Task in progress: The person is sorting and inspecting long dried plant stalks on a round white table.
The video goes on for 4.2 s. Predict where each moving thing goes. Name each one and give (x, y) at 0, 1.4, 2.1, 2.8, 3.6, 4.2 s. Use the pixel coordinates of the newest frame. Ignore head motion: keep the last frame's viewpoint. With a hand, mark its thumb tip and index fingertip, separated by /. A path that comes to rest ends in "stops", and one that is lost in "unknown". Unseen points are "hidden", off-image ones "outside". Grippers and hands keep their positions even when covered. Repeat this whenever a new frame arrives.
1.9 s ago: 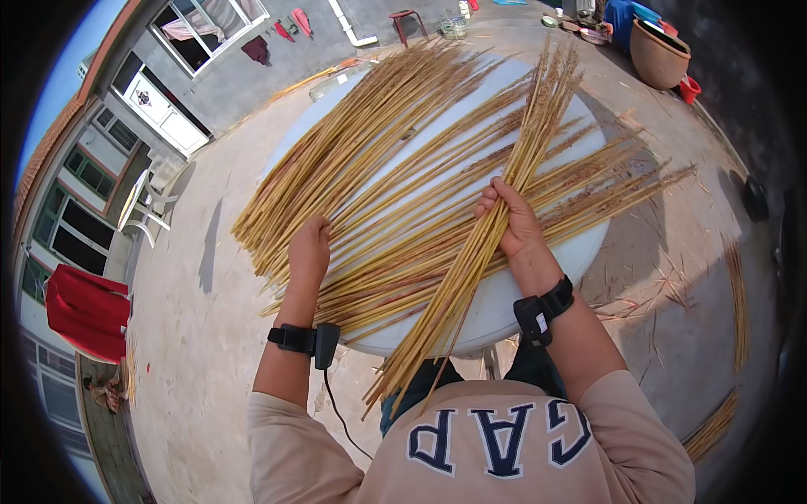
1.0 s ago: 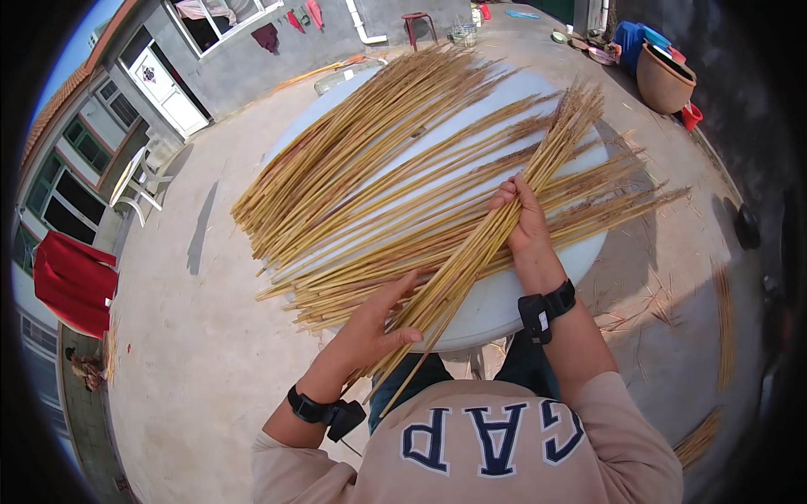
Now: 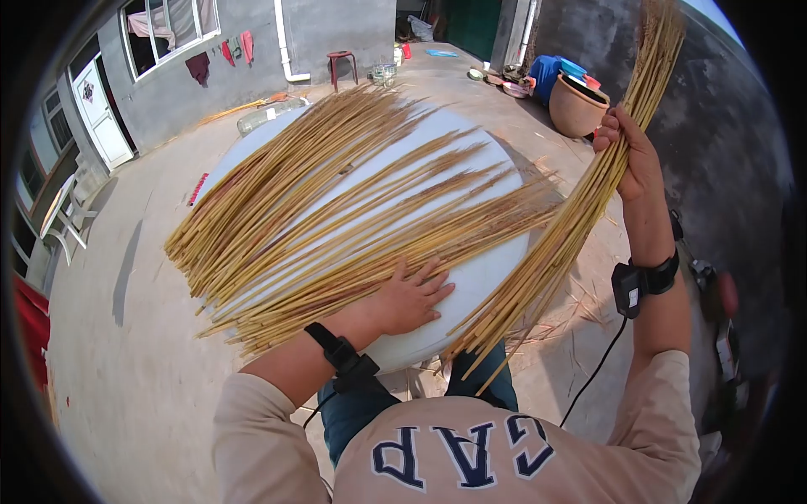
bundle of dried stalks: (605, 174) (468, 63) (451, 103) (466, 100) (460, 117) (457, 113)
large pile of dried stalks: (340, 208) (300, 209) stops
left hand: (437, 317)/(451, 290) (456, 220)/(410, 146) (443, 275)/(452, 247) (443, 245)/(422, 212) (397, 324)/(368, 269) (362, 336)/(359, 314)
right hand: (620, 106)/(615, 114) (425, 34)/(428, 24) (400, 148)/(393, 134) (399, 134)/(411, 111) (398, 194)/(407, 188) (409, 169)/(421, 169)

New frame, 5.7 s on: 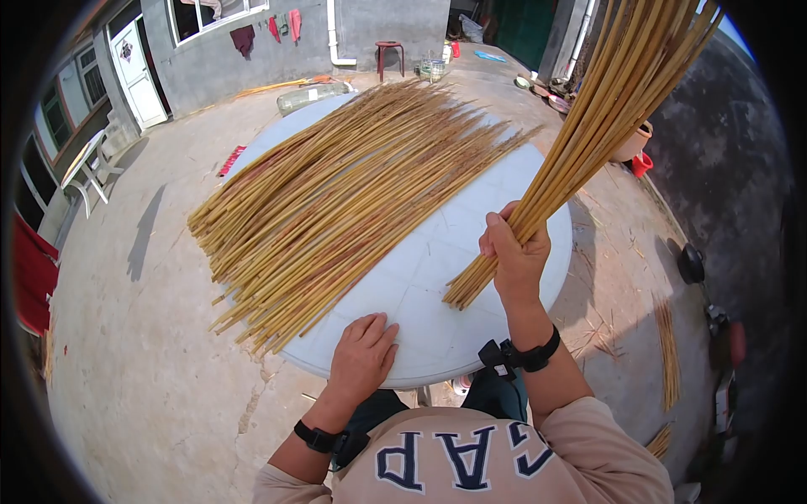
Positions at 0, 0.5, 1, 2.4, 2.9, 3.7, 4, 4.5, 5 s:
bundle of dried stalks: (580, 151) (579, 152) (581, 152) (481, 215) (440, 207) (278, 141) (288, 159) (321, 178) (309, 123)
large pile of dried stalks: (347, 202) (347, 202) (347, 202) (347, 202) (347, 202) (347, 202) (350, 196) (375, 213) (399, 214)
right hand: (490, 217)/(504, 216) (491, 221)/(505, 218) (491, 222)/(506, 220) (431, 268)/(431, 272) (467, 245)/(451, 253) (450, 255)/(442, 265) (448, 256)/(441, 266) stops

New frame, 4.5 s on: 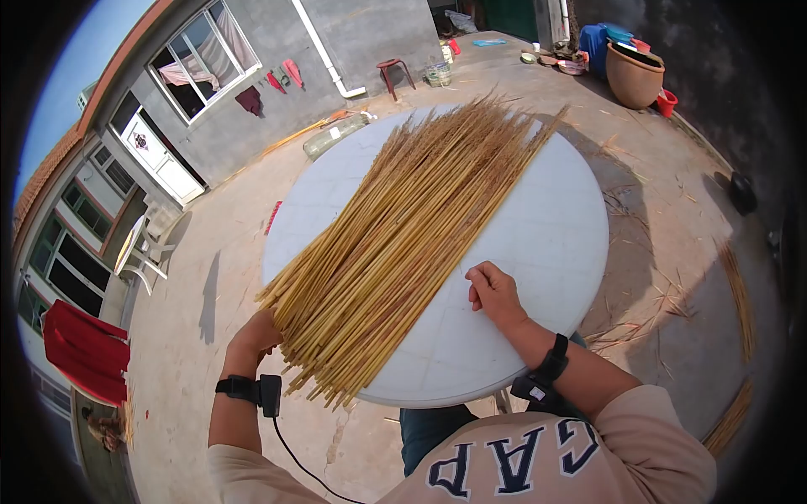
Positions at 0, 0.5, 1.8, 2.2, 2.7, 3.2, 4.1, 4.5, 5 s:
bundle of dried stalks: (343, 229) (319, 181) (360, 180) (360, 180) (360, 180) hidden hidden hidden hidden
large pile of dried stalks: (403, 246) (422, 244) (422, 244) (432, 240) (429, 235) (426, 233) (427, 228) stops
left hand: (279, 337)/(288, 322) (258, 291)/(264, 276) (343, 239)/(344, 218) (359, 238)/(359, 214) (345, 220)/(342, 204) (349, 235)/(348, 210) (361, 248)/(379, 221) (384, 263)/(399, 239) (376, 255)/(388, 239)

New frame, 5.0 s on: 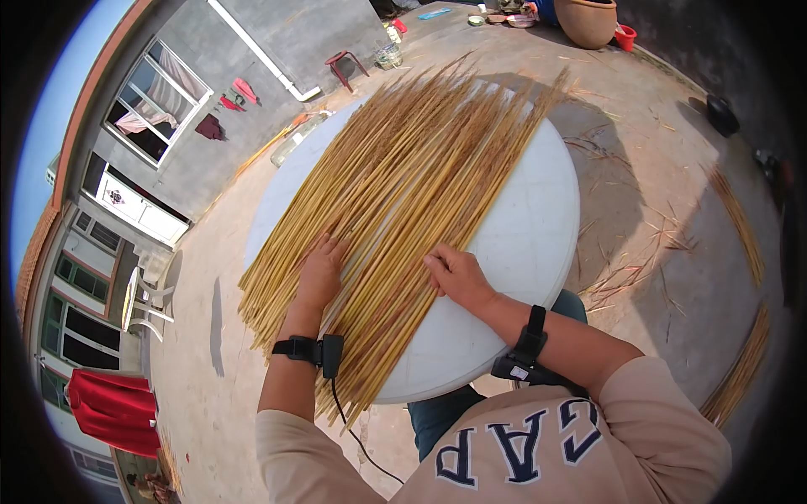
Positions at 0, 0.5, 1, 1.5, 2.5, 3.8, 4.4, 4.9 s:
left hand: (337, 260)/(346, 242) (336, 270)/(342, 259) (350, 256)/(343, 255) (354, 258)/(347, 256) (329, 258)/(325, 250) (400, 283)/(401, 288) (319, 251)/(314, 251) (353, 272)/(351, 263)
right hand: (426, 260)/(432, 269) (427, 260)/(431, 268) (426, 259)/(431, 267) (425, 259)/(431, 266) (426, 258)/(429, 264) (432, 244)/(432, 256) (441, 237)/(437, 249) (439, 239)/(436, 252)

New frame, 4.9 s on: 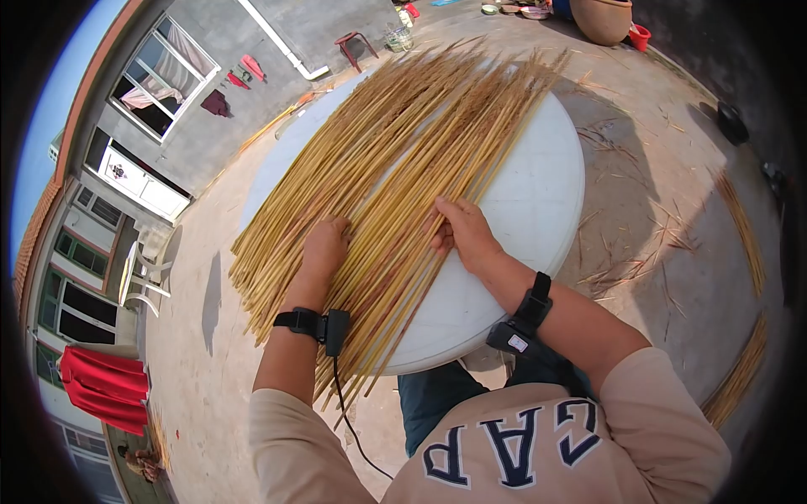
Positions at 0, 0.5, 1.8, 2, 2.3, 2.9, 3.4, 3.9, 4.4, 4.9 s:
left hand: (348, 235)/(347, 226) (340, 234)/(332, 232) (303, 224)/(309, 225) (313, 218)/(319, 216) (408, 240)/(406, 225) (349, 238)/(348, 232) (341, 236)/(337, 232) (348, 240)/(343, 238) (354, 238)/(349, 236) (332, 232)/(330, 229)

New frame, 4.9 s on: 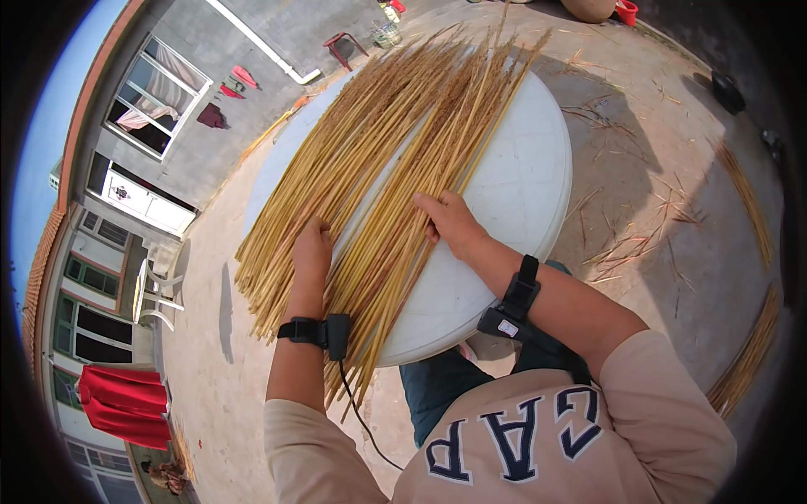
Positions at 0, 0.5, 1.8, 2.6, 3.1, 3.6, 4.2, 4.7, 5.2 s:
left hand: (327, 232)/(325, 230) (330, 236)/(328, 239) (404, 253)/(404, 237) (368, 254)/(369, 230) (356, 252)/(357, 243) (372, 259)/(368, 235) (347, 239)/(344, 234) (355, 241)/(345, 240) (344, 244)/(337, 244)
right hand: (415, 194)/(419, 212) (413, 196)/(417, 214) (418, 191)/(418, 211) (430, 187)/(428, 205) (431, 185)/(429, 205) (426, 188)/(424, 204) stops

